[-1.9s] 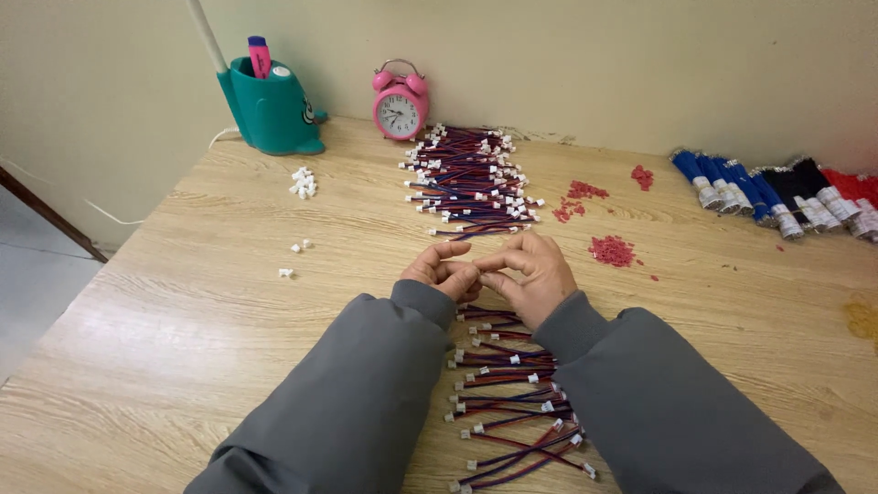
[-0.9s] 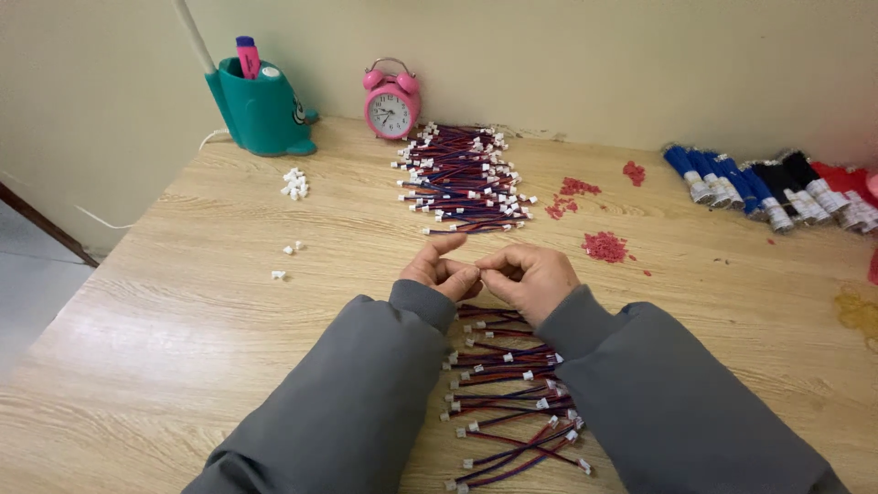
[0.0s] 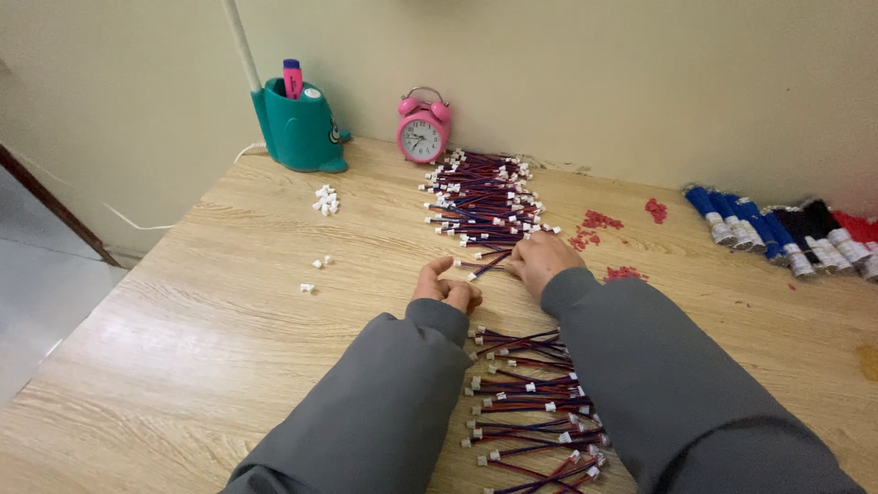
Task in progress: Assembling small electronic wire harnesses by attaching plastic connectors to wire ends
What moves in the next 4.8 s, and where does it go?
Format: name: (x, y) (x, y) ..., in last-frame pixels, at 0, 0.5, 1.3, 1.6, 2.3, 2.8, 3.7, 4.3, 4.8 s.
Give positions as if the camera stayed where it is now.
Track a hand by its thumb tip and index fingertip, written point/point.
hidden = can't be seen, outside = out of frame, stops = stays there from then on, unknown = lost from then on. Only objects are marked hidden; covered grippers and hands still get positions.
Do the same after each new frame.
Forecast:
red and blue wire with white connectors: (497, 266) (519, 294) (516, 291) (518, 292) (521, 296) (507, 289) (506, 295) stops
left hand: (464, 287)/(451, 264) (489, 284)/(487, 282) (482, 292)/(484, 280) (482, 293)/(484, 282) (496, 293)/(494, 282) (494, 286)/(490, 278) (494, 284)/(489, 284) (495, 291)/(490, 279) (497, 291)/(492, 274)
right hand: (507, 265)/(517, 266) (569, 279)/(583, 278) (662, 307)/(666, 311) (671, 288)/(671, 300) (615, 295)/(610, 299) (511, 297)/(515, 287) (508, 296)/(510, 283) (506, 299)/(509, 291) (505, 298)/(510, 293)

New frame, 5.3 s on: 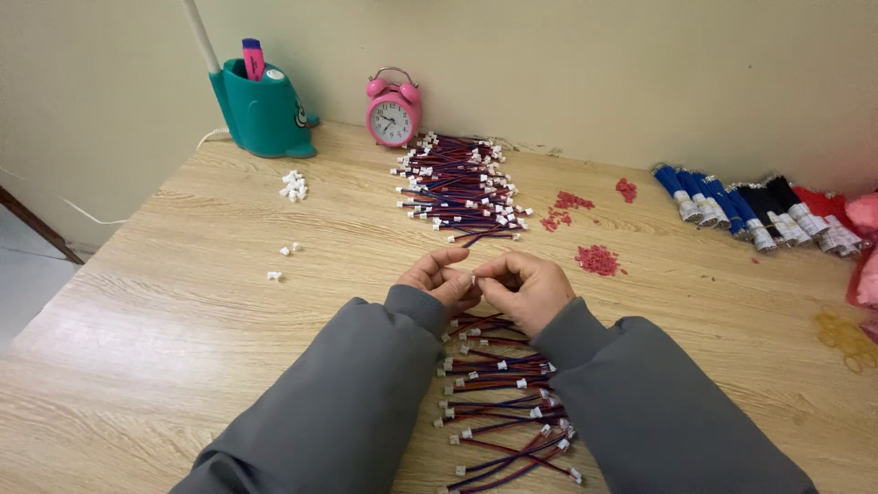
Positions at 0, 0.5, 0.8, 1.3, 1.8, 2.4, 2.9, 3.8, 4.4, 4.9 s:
red and blue wire with white connectors: (475, 283) (486, 307) (483, 315) (483, 315) hidden hidden hidden hidden hidden hidden
red and blue wire with white connectors: (473, 240) (473, 240) (477, 241) (473, 244) (486, 264) (494, 273) (487, 282) (471, 274) stops
left hand: (468, 277)/(464, 255) (441, 287)/(443, 262) (437, 272)/(442, 263) (449, 257)/(438, 248) (457, 271)/(449, 263) (459, 269)/(453, 266) (465, 274)/(461, 264) (454, 266)/(456, 259) (458, 268)/(458, 263) (463, 272)/(456, 261)
right hand: (483, 286)/(477, 273) (495, 268)/(491, 259) (495, 235)/(495, 223) (489, 251)/(496, 242) (680, 313)/(686, 307) (636, 320)/(643, 322) (513, 267)/(513, 260) (480, 280)/(482, 264) (474, 271)/(473, 260) (471, 277)/(467, 268)

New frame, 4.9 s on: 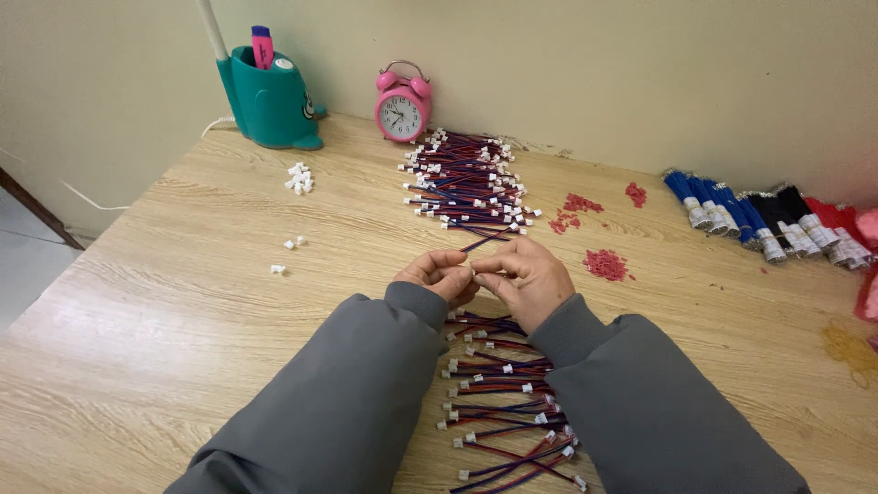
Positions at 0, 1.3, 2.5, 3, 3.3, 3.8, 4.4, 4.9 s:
red and blue wire with white connectors: (473, 276) (473, 274) (473, 274) (473, 274) (473, 275) (479, 278) (493, 319) hidden
red and blue wire with white connectors: (484, 240) (484, 240) (484, 240) (484, 240) (484, 240) (484, 240) (480, 245) (472, 257)
left hand: (468, 270)/(461, 258) (465, 269)/(459, 251) (464, 268)/(458, 247) (468, 271)/(458, 248) (468, 273)/(459, 248) (474, 275)/(467, 250) (442, 276)/(445, 252) (446, 261)/(433, 244)
right hand: (478, 275)/(474, 267) (479, 278)/(477, 265) (476, 275)/(475, 265) (481, 274)/(476, 265) (480, 273)/(475, 266) (483, 279)/(480, 268) (496, 244)/(488, 232) (478, 258)/(489, 252)

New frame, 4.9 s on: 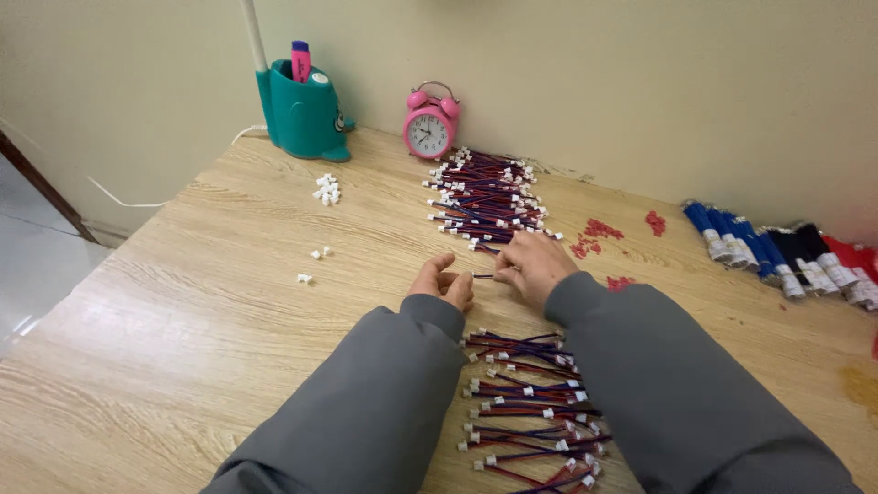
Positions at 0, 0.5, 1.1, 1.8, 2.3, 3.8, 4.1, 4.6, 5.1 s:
red and blue wire with white connectors: (491, 276) (499, 288) (506, 309) (506, 307) (508, 308) (508, 303) (496, 301) stops
left hand: (466, 279)/(453, 261) (463, 276)/(466, 277) (462, 280)/(469, 276) (467, 289)/(469, 279) (472, 292)/(475, 282) (480, 290)/(481, 282) (489, 292)/(488, 286) (483, 289)/(485, 285) (491, 293)/(485, 274)
right hand: (497, 277)/(508, 272) (540, 279)/(531, 272) (656, 292)/(659, 285) (659, 315)/(656, 305) (652, 302)/(654, 307) (541, 313)/(549, 288) (510, 310)/(518, 296) (503, 302)/(511, 290) (506, 302)/(507, 291)

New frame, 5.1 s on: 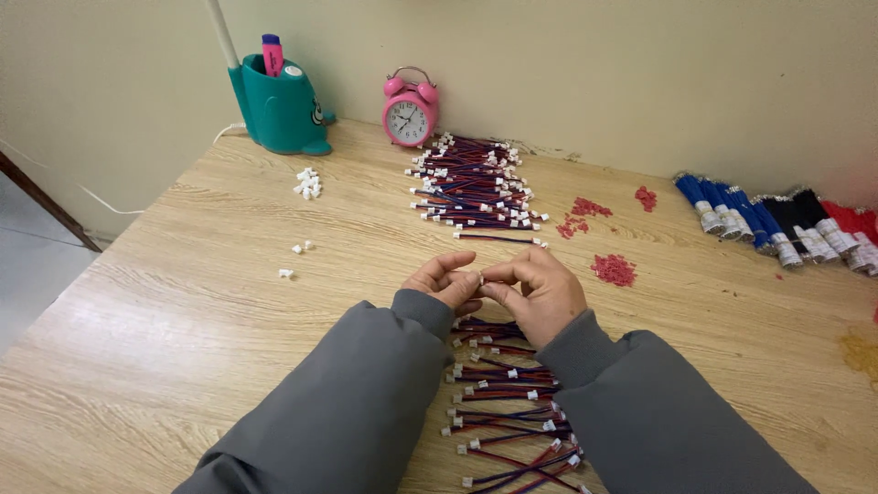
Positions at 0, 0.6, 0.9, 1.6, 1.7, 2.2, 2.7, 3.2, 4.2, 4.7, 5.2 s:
red and blue wire with white connectors: (483, 284) (481, 288) (485, 287) (504, 324) hidden hidden hidden hidden hidden hidden hidden
red and blue wire with white connectors: (514, 264) (514, 264) (514, 264) (502, 270) (503, 276) (508, 288) (506, 285) (508, 287) (507, 290) (511, 291) (490, 286)
left hand: (474, 276)/(468, 258) (476, 278)/(470, 258) (479, 278)/(473, 254) (461, 288)/(473, 278) (462, 283)/(470, 272) (471, 275)/(470, 269) (465, 277)/(468, 270) (468, 277)/(472, 271) (473, 279)/(474, 274) (473, 279)/(475, 275) (483, 279)/(483, 272)
right hand: (486, 285)/(486, 273) (482, 287)/(485, 279) (493, 288)/(489, 277) (498, 275)/(503, 263) (496, 275)/(505, 268) (514, 259)/(522, 255) (600, 339)/(605, 327) (622, 311)/(625, 313) (615, 314)/(621, 321) (630, 293)/(628, 288) (508, 267)/(504, 267)

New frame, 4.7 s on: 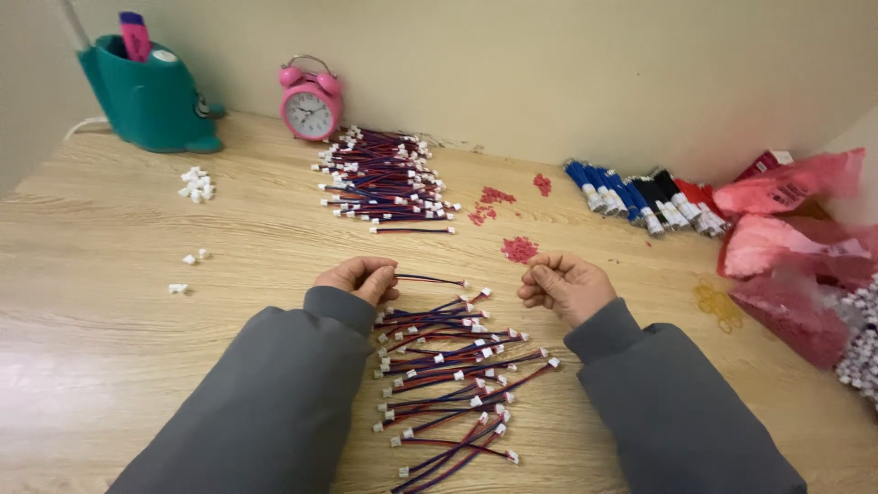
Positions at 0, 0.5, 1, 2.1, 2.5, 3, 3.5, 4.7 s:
red and blue wire with white connectors: (429, 279) (409, 276) (397, 274) (403, 276) (402, 276) (405, 277) (423, 287) hidden
red and blue wire with white connectors: (413, 231) (413, 231) (413, 231) (413, 231) (413, 231) (413, 231) (413, 231) (428, 272)
right hand: (535, 268)/(533, 263) (424, 255)/(420, 255) (405, 268)/(412, 252) (407, 272)/(406, 268) (406, 272)/(409, 268) (415, 275)/(411, 268) (414, 273)/(414, 267) (553, 264)/(543, 257)

